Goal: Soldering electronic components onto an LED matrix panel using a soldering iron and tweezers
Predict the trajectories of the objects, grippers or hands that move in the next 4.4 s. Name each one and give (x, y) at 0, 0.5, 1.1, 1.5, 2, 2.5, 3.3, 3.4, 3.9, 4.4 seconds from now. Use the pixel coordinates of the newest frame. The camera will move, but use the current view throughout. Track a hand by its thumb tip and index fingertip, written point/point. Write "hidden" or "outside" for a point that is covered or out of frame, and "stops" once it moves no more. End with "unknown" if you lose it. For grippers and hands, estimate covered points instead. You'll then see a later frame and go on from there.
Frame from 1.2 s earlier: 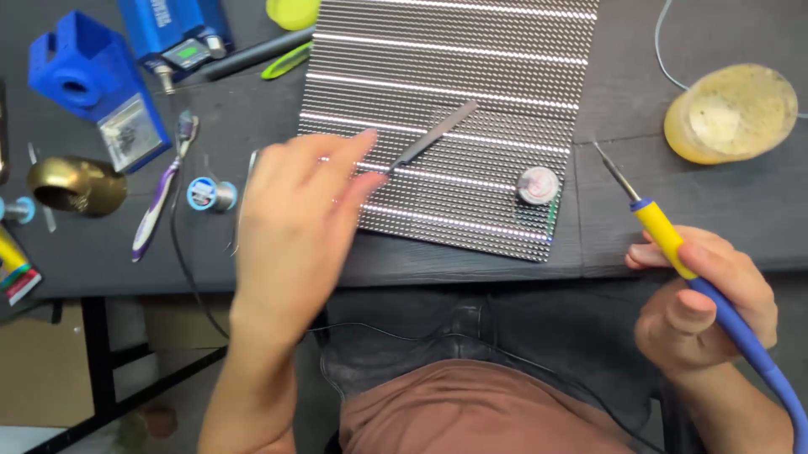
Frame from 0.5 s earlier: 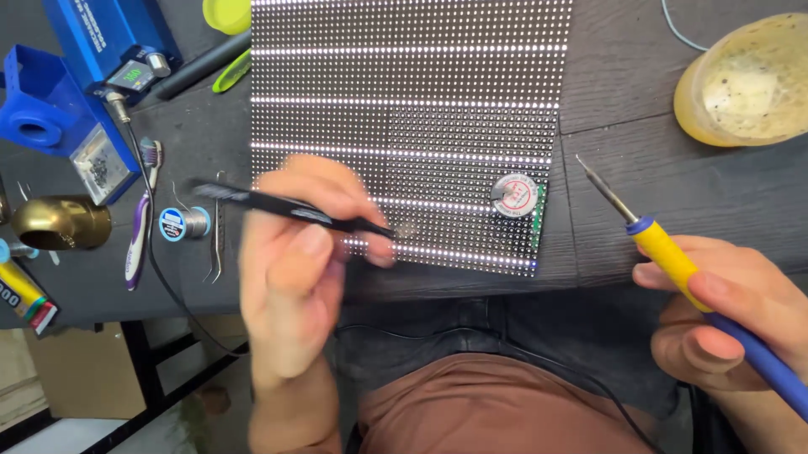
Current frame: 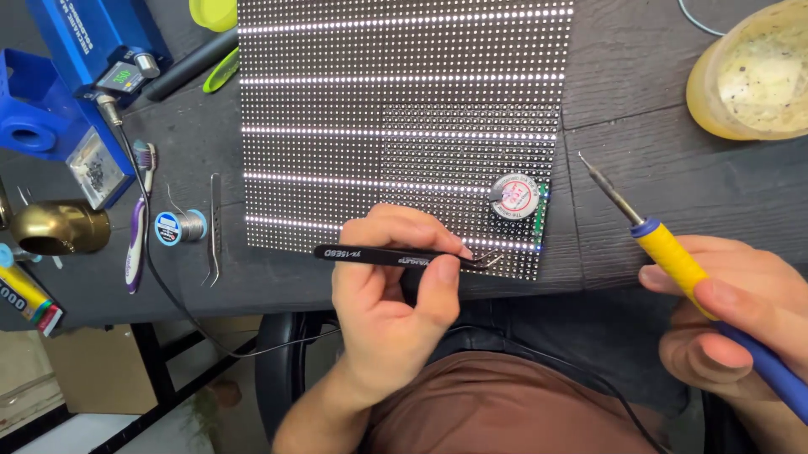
black curved-tip tweezers: (407, 257) (409, 250) (410, 249) (413, 258) (461, 282) (503, 280) (509, 276) (503, 279) (501, 275) (502, 271)
yellow and blue soldering iron: (673, 262) (673, 259) (668, 258) (664, 258) (655, 287) (634, 300) (665, 306) (656, 310) (695, 296) (631, 318)
left hand: (449, 255)/(424, 240) (451, 249)/(422, 237) (459, 250)/(428, 239) (463, 257)/(431, 251) (489, 269)/(486, 253) (526, 276)/(519, 261) (537, 269)/(534, 252) (531, 272)/(532, 256) (529, 270)/(535, 259) (529, 265)/(532, 253)
right hand: (731, 372)/(721, 293) (739, 374)/(718, 298) (733, 372)/(720, 297) (734, 377)/(712, 297) (698, 365)/(706, 308) (693, 390)/(678, 356) outside/(694, 383) outside/(682, 374) (777, 443)/(740, 359) (707, 447)/(672, 364)

